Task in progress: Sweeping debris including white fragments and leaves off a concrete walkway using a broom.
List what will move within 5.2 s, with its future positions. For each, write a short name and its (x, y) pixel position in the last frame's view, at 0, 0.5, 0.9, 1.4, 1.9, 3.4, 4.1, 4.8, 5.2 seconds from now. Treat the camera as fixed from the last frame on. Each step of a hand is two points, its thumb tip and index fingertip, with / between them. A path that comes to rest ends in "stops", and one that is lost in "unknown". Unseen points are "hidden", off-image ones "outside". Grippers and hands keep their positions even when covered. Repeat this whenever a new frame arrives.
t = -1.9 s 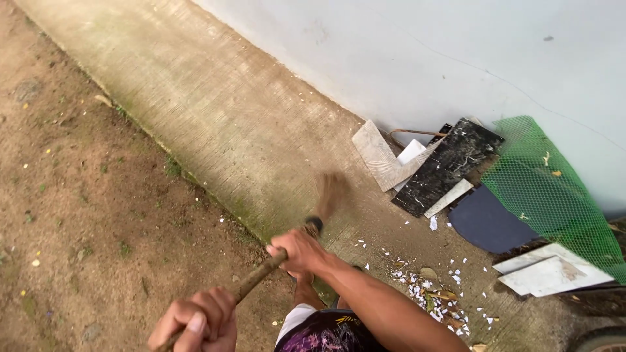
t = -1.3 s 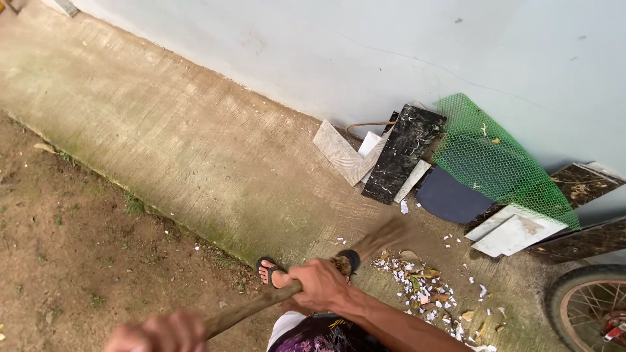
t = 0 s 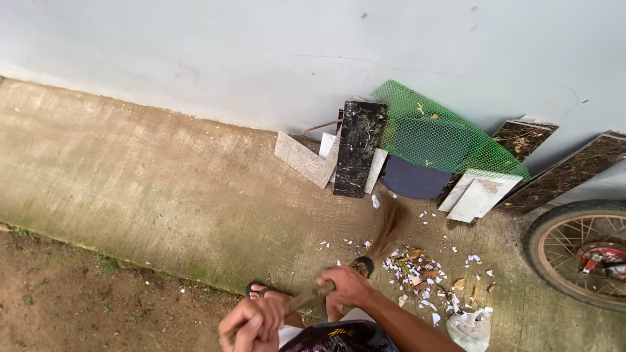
stick broom with wooden handle: (338, 281) (325, 240) (333, 247) (304, 227) (288, 222) (291, 256) (338, 268) (392, 277) (387, 293)
pile of white fragments and dry leaves: (419, 273) (419, 273) (419, 273) (419, 273) (419, 273) (419, 273) (419, 273) (419, 273) (459, 290)
left hand: (251, 314)/(252, 329) (232, 316)/(236, 332) (229, 286)/(226, 299) (231, 255)/(227, 263) (178, 274)/(174, 278) (157, 301)/(157, 312) unknown
right hand: (325, 283)/(327, 286) (302, 250)/(314, 256) (311, 252)/(323, 258) (285, 232)/(297, 235) (266, 222)/(283, 232) (274, 260)/(277, 262) (324, 276)/(333, 281) (357, 278)/(364, 281) (361, 290)/(366, 293)

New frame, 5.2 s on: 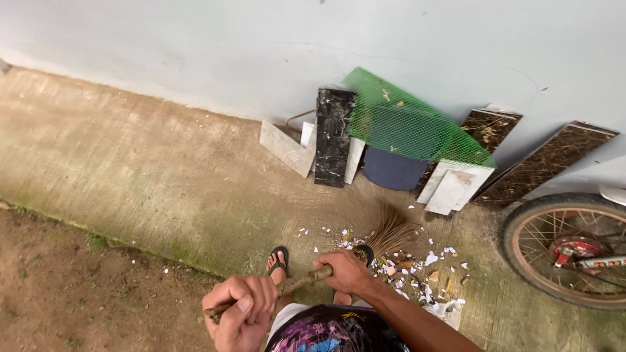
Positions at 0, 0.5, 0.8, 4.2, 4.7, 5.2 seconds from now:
stick broom with wooden handle: (335, 268) (285, 270) (277, 286) (332, 260) (341, 267) (315, 261)
pile of white fragments and dry leaves: (403, 268) (370, 277) (366, 282) (432, 276) (416, 270) (397, 269)
left hand: (244, 298)/(242, 312) outside outside unknown
right hand: (322, 272)/(327, 275) (275, 274)/(284, 277) (265, 285)/(280, 293) (310, 267)/(317, 270) (321, 270)/(330, 275) (296, 266)/(302, 271)

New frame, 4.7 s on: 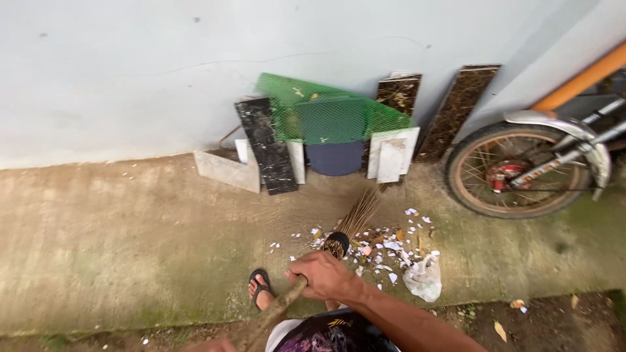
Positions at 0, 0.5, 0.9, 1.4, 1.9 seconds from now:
stick broom with wooden handle: (313, 271) (286, 275) (284, 282) (289, 295) (282, 279)
pile of white fragments and dry leaves: (383, 247) (367, 252) (367, 252) (366, 257) (369, 258)
right hand: (294, 282)/(304, 283) (270, 285)/(279, 288) (268, 297)/(278, 292) (270, 308)/(281, 307) (267, 293)/(280, 291)

